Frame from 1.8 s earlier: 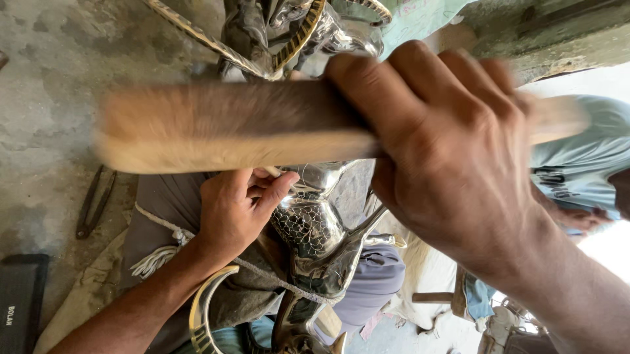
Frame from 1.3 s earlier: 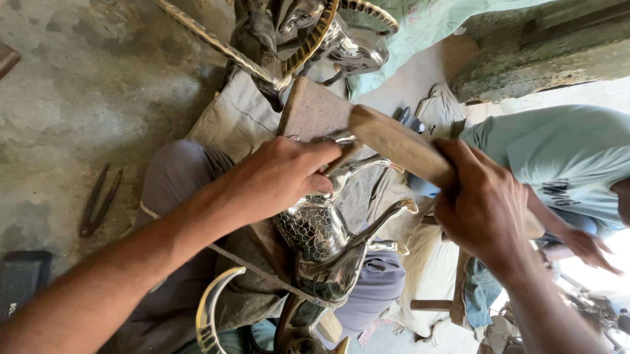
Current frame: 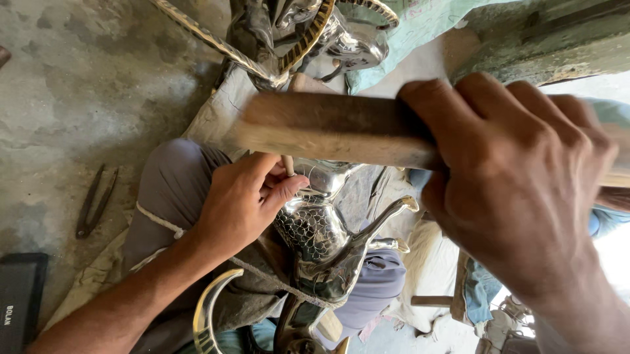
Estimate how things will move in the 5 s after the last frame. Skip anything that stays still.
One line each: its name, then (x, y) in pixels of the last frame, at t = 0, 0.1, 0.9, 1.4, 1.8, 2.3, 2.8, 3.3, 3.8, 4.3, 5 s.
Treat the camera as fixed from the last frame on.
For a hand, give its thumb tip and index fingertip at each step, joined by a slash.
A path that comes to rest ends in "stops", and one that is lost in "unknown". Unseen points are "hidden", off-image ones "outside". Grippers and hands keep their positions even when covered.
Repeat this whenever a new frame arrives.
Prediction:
wooden mallet bar: (433, 138) (394, 129) (394, 132) (445, 116) (422, 159) (446, 138) (444, 145) (443, 181) (435, 195) (408, 161) (384, 80)
small wooden-handled chisel: (288, 167) (284, 164) (292, 157) (297, 153) (333, 149) (353, 153) (304, 151) (334, 155) (351, 179) (312, 156) (283, 155)
left hand: (304, 184)/(289, 167) (303, 186)/(284, 175) (296, 179)/(282, 169) (308, 177)/(297, 158) (325, 175)/(323, 153) (318, 165)/(336, 149) (310, 173)/(297, 159) (319, 178)/(326, 160) (315, 180)/(337, 173) (306, 176)/(308, 159) (292, 181)/(281, 167)
right hand: (434, 120)/(414, 101) (420, 126)/(410, 118) (401, 103)/(384, 85) (462, 137)/(468, 103) (443, 183)/(431, 150) (427, 183)/(434, 159) (461, 143)/(443, 120) (454, 202)/(460, 173) (424, 237)/(435, 206) (423, 173)/(430, 146) (416, 119)/(410, 91)

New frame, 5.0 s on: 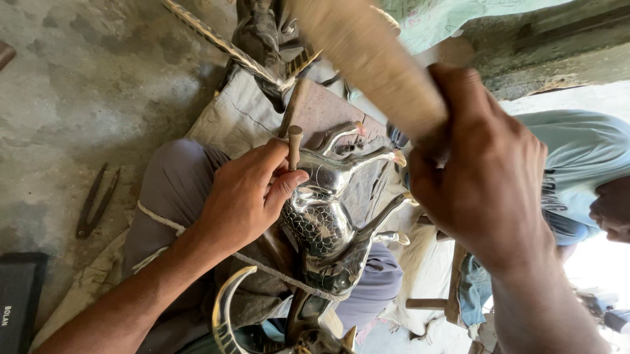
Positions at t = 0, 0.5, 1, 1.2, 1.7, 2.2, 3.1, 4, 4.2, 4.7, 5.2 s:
wooden mallet bar: (394, 84) (464, 231) (390, 333) (390, 335) (394, 351) outside (379, 321) (393, 340) (407, 332) (427, 323) (411, 338)
small wooden-handled chisel: (293, 153) (199, 197) (173, 246) (182, 261) (199, 249) (237, 287) (313, 245) (353, 245) (352, 250) (353, 257) (326, 256)
shiny metal ibex figurine: (321, 228) (321, 228) (321, 228) (321, 228) (321, 228) (324, 241) (344, 231) (356, 234) stops
left hand: (302, 178)/(292, 165) (221, 209)/(212, 197) (206, 252)/(188, 241) (212, 263)/(194, 255) (222, 251)/(209, 239) (258, 293)/(250, 279) (327, 258)/(321, 236) (360, 257)/(356, 238) (361, 261)/(359, 242) (363, 268)/(359, 254) (340, 263)/(332, 248)
right hand: (423, 120)/(418, 94) (421, 258)/(435, 250) (376, 319)/(378, 316) (376, 323)/(380, 320) (372, 343)/(378, 339) outside (345, 330)/(351, 325) (365, 337)/(371, 337) (375, 334)/(386, 329) (391, 331)/(409, 316) (382, 339)/(398, 328)

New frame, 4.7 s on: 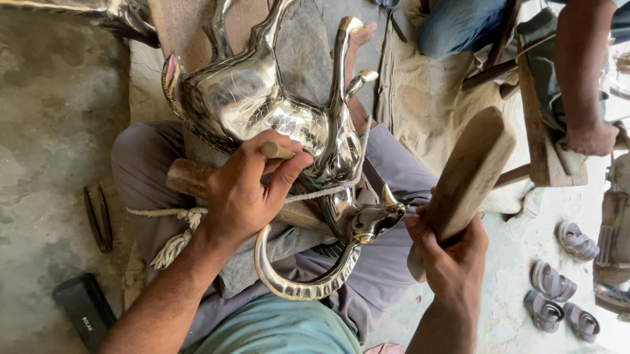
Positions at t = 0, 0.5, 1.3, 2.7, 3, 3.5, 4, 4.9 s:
wooden mallet bar: (461, 192) (457, 216) (492, 174) (336, 170) (314, 167) (347, 144) (389, 91) (450, 232)
small wooden-handled chisel: (282, 152) (238, 167) (283, 163) hidden hidden hidden (291, 136) (363, 147)
left hand: (306, 160)/(287, 146) (268, 168)/(241, 154) (308, 166)/(287, 156) (290, 171)/(276, 167) (287, 173)/(274, 167) (291, 165)/(279, 155) (310, 150)/(293, 134) (351, 176)/(365, 137)
right hand: (413, 219)/(436, 193) (417, 231)/(438, 212) (429, 211)/(457, 185) (398, 133)/(397, 97) (354, 137)/(330, 92) (392, 120)/(375, 83) (412, 59)/(395, 46) (414, 243)/(428, 237)

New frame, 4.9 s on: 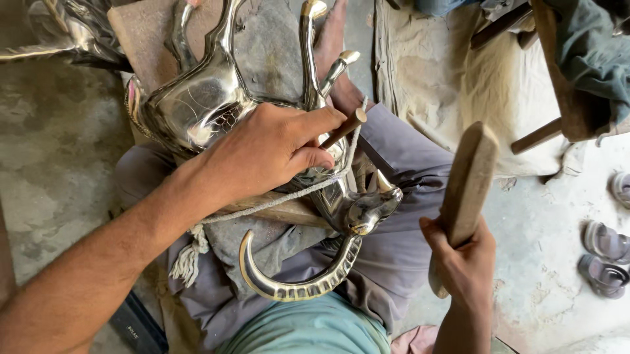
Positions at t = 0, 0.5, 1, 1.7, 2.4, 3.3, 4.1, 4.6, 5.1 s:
wooden mallet bar: (463, 206) (425, 188) (424, 157) (404, 217) (483, 223) (432, 87) (395, 229) (443, 218) (451, 207)
small wooden-handled chisel: (341, 132) (351, 169) (337, 142) (350, 197) (351, 169) (304, 128) (356, 194) (338, 142) (354, 166)
left hand: (333, 164)/(342, 121) (328, 156)/(358, 155) (331, 172)/(332, 139) (319, 176)/(344, 178) (318, 152)/(360, 160) (315, 158)/(298, 135) (322, 180)/(334, 174) (324, 159)/(341, 128) (328, 162)/(354, 152)
right hand: (425, 223)/(440, 215) (434, 205)/(459, 194) (433, 195)/(454, 172) (408, 240)/(431, 226) (420, 246)/(448, 225) (456, 143)/(462, 98) (396, 260)/(421, 240) (402, 257)/(426, 231) (398, 244)/(425, 216)

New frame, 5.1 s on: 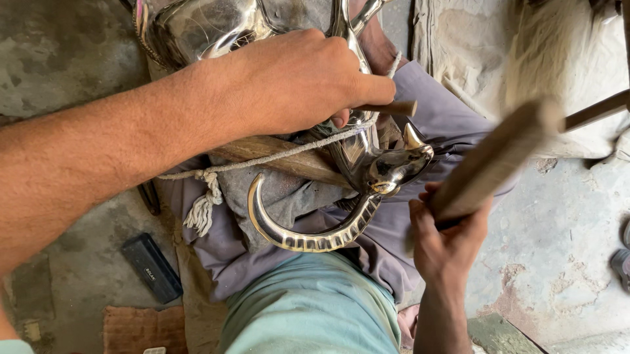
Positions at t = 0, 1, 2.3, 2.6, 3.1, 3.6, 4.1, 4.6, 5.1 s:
wooden mallet bar: (487, 169) (491, 76) (464, 184) (476, 179) (503, 140) (494, 64) (493, 99) (455, 48) (263, 113)
small wooden-handled chisel: (382, 107) (317, 74) (361, 92) (373, 106) (365, 99) (311, 89) (239, 100) (287, 106) hidden
left hand: (353, 100)/(384, 90) (327, 107)/(319, 67) (342, 100)/(357, 79) (340, 105)/(361, 86) (329, 104)/(340, 87) (301, 93)/(306, 77) (282, 99)/(257, 92) (299, 106)/(281, 92) (279, 109)/(266, 103)
right hand: (421, 207)/(455, 178) (508, 127)/(527, 74) (429, 214)/(463, 198) (428, 209)/(466, 188) (444, 181)/(478, 153) (489, 123)/(525, 77) (520, 122)/(583, 70) (511, 66)/(510, 13) (289, 66)/(274, 4)

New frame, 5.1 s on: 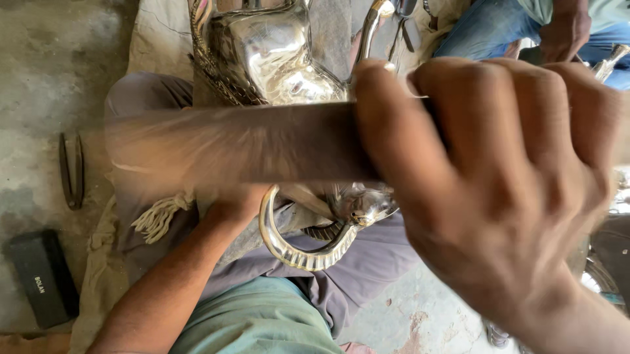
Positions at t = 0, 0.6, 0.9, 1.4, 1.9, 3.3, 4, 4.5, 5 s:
wooden mallet bar: (345, 143) (484, 111) (460, 94) (473, 57) (507, 111) (501, 137) (486, 105) (435, 89) (504, 99)
small wooden-handled chisel: hidden hidden hidden (331, 97) (355, 94) (385, 109) (298, 99) (316, 102) (335, 104)
left hand: (286, 136)/(276, 127) (317, 131)/(301, 111) (315, 134)/(298, 100) (348, 121)/(337, 102) (359, 119)/(351, 88) (365, 120)/(393, 105) (320, 120)/(311, 95) (309, 137)/(306, 114) (345, 125)/(337, 98)
right hand: (381, 116)/(390, 74) (549, 110)/(579, 53) (533, 72)/(545, 13) (519, 67)/(519, 16) (509, 117)/(512, 70) (455, 173)/(475, 150) (519, 131)/(554, 77) (508, 94)/(546, 30) (520, 99)/(527, 68)

